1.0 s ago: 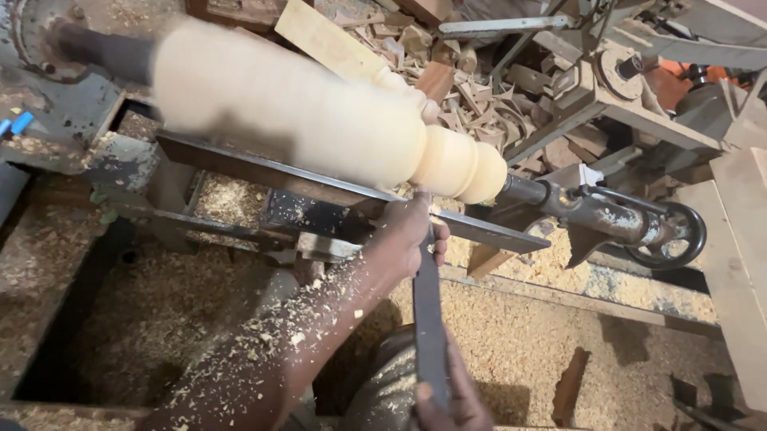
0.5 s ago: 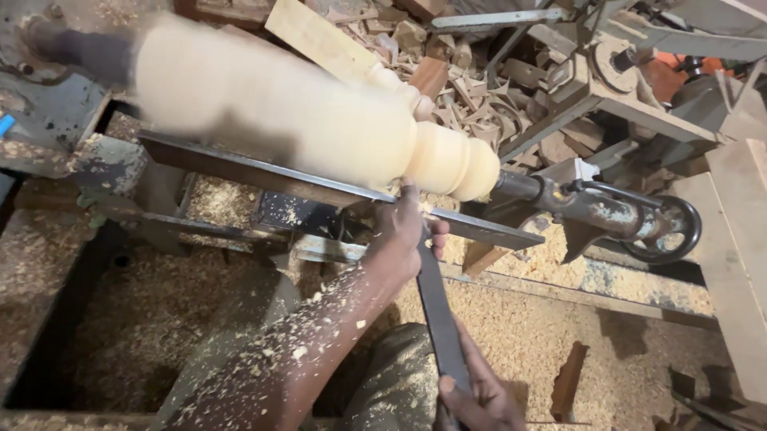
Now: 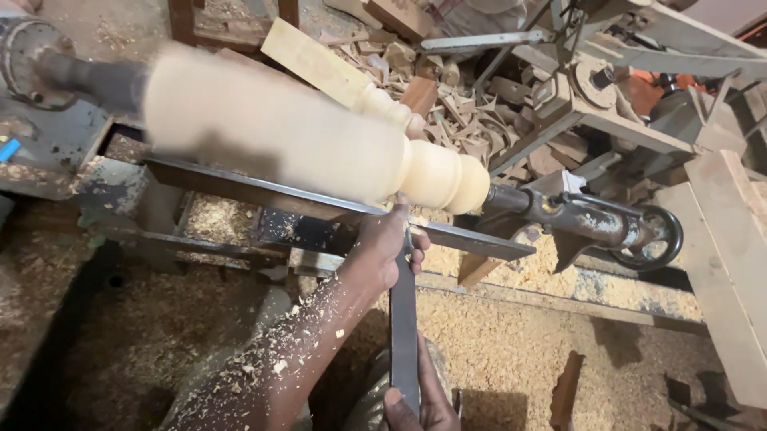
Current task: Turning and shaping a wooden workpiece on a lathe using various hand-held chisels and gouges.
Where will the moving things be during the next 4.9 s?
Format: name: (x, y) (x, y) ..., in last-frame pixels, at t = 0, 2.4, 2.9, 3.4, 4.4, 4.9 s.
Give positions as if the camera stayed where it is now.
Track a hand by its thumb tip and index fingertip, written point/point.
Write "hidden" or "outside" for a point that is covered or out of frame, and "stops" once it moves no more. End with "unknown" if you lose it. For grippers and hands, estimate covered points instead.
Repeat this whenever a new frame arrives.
long flat steel chisel: (404, 314) outside stops
long flat steel chisel: hidden hidden hidden outside (411, 317) (449, 323)
right hand: (390, 389)/(417, 336) outside outside outside/(502, 425) (402, 359)/(428, 324) (464, 372)/(462, 325)

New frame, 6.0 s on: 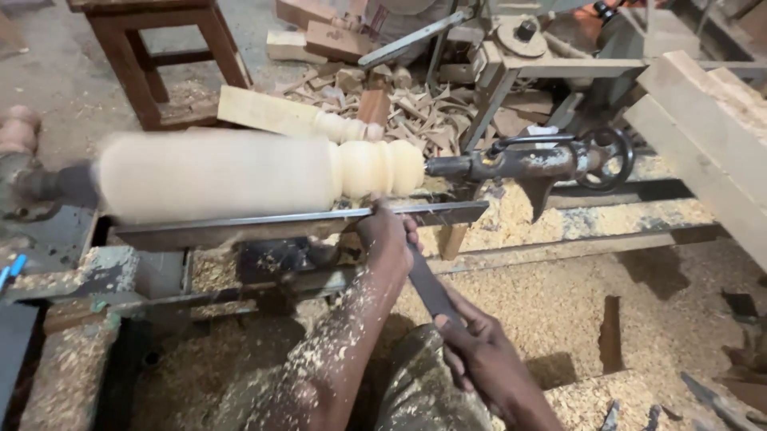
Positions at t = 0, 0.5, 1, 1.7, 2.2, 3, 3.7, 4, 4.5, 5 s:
long flat steel chisel: (429, 287) (404, 294) (384, 301) (386, 299) (409, 298) (406, 296) (413, 291) (432, 283) (400, 300) (437, 282)
left hand: (375, 191)/(403, 217) (385, 191)/(400, 208) (393, 191)/(405, 216) (395, 189)/(405, 222) (392, 187)/(407, 213) (385, 187)/(402, 213) (379, 187)/(411, 218) (369, 190)/(401, 214) (382, 190)/(393, 206) (372, 193)/(395, 207)
right hand: (437, 317)/(443, 288) (399, 331)/(415, 295) (369, 330)/(394, 295) (371, 326)/(397, 294) (401, 332)/(419, 289) (397, 329)/(411, 289) (418, 326)/(427, 289) (443, 313)/(440, 279) (398, 333)/(413, 295) (458, 313)/(450, 279)

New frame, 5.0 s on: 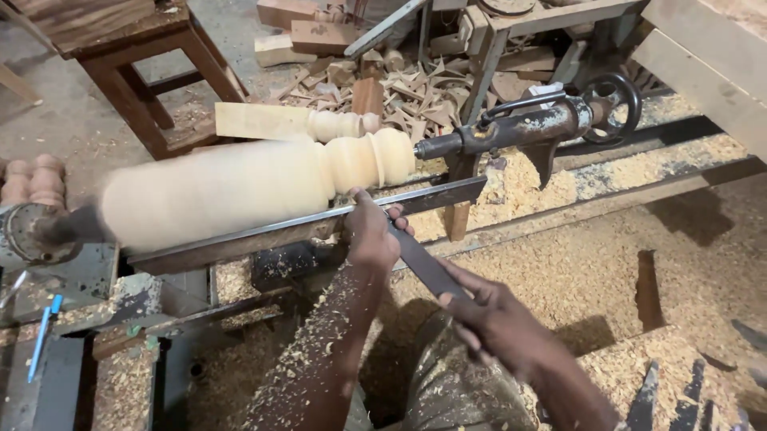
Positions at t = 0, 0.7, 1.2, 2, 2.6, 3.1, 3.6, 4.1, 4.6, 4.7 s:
long flat steel chisel: (427, 268) (400, 284) (415, 271) (392, 289) (387, 288) (394, 285) (425, 267) (441, 243) (452, 252) (474, 267)
left hand: (353, 189)/(380, 199) (366, 181)/(395, 206) (363, 185)/(388, 200) (379, 182)/(388, 194) (375, 181)/(386, 198) (371, 177)/(389, 201) (361, 177)/(384, 192) (355, 183)/(384, 191) (374, 190)/(384, 215) (389, 197)/(381, 222)
right hand: (442, 298)/(436, 263) (395, 322)/(407, 281) (422, 306)/(429, 271) (381, 317)/(405, 276) (362, 317)/(390, 280) (367, 317)/(393, 280) (418, 299)/(424, 264) (466, 265)/(450, 239) (497, 285)/(479, 251) (520, 306)/(501, 268)

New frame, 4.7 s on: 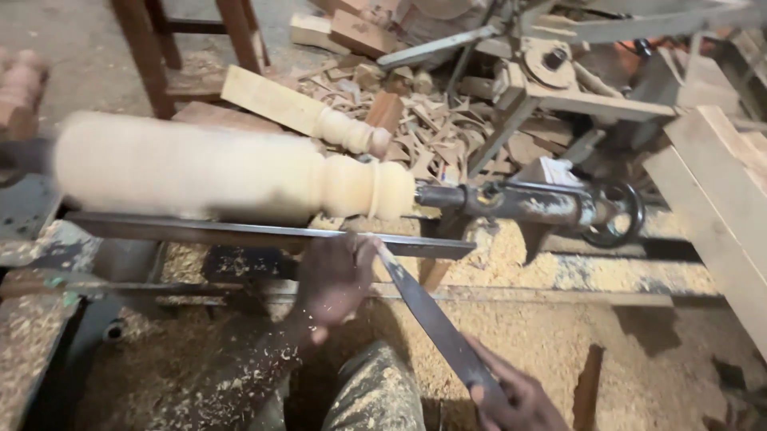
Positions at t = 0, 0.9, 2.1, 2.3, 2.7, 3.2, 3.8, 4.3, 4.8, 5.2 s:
long flat steel chisel: (441, 329) outside outside outside outside hidden hidden hidden hidden hidden
wide chisel with black handle: hidden outside hidden hidden hidden (439, 428) (354, 296) (368, 292) (378, 286) (388, 281)
left hand: (381, 239)/(364, 259) (436, 334)/(443, 319) unknown
right hand: (475, 391)/(468, 342) outside unknown

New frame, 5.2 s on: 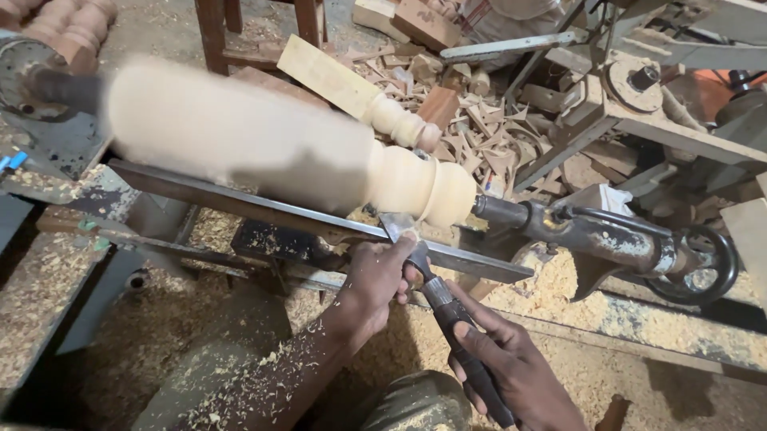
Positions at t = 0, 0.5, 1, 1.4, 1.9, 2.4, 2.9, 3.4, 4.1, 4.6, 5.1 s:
wide chisel with black handle: (443, 305) (448, 303) (449, 305) (445, 309) (427, 309) (407, 319) (354, 313) (305, 298) (311, 304) (352, 327) (402, 329)
left hand: (411, 237)/(416, 261) (412, 236)/(416, 258) (416, 237)/(415, 263) (415, 239)/(417, 262) (412, 240)/(414, 258) (411, 247)/(425, 261) (387, 239)/(396, 263) (368, 235)/(371, 259) (370, 241)/(372, 266) (387, 260)/(396, 280) (414, 263)/(425, 276)
right hand: (455, 323)/(448, 290) (461, 321)/(451, 286) (464, 330)/(452, 286) (451, 332)/(449, 288) (427, 335)/(436, 295) (403, 334)/(390, 334) (356, 316)/(323, 338) (305, 294)/(255, 314) (319, 304)/(261, 332) (356, 330)/(318, 361) (416, 341)/(385, 364)

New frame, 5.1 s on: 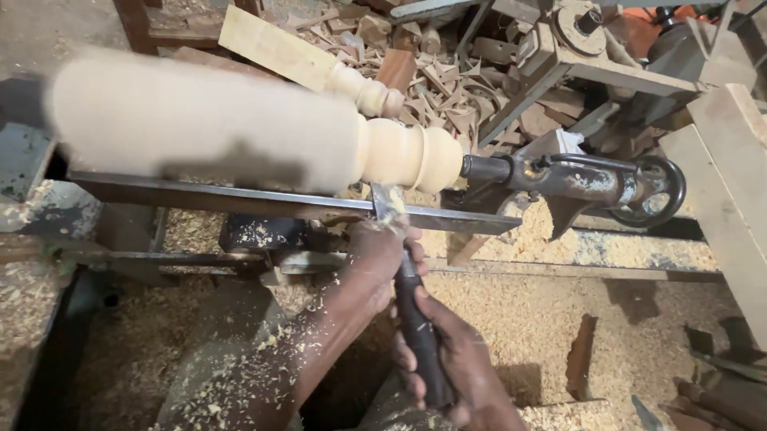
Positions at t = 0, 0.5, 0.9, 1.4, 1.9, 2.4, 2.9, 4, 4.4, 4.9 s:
wide chisel with black handle: (407, 285) (398, 279) (417, 274) (442, 265) (437, 265) (440, 269) (431, 273) (377, 280) (379, 273) (406, 250)
left hand: (407, 223)/(418, 234) (382, 201)/(396, 219) (396, 201)/(406, 220) (403, 207)/(418, 220) (392, 209)/(385, 217) (400, 208)/(406, 212) (394, 210)/(407, 225) (363, 201)/(377, 210) (339, 207)/(357, 210) (347, 201)/(357, 207)
right hand: (425, 292)/(399, 319) (404, 298)/(411, 259) (433, 287)/(431, 257) (462, 270)/(445, 242) (457, 271)/(440, 246) (455, 276)/(442, 248) (445, 288)/(434, 255) (376, 297)/(386, 257) (387, 305)/(393, 258) (413, 270)/(409, 241)

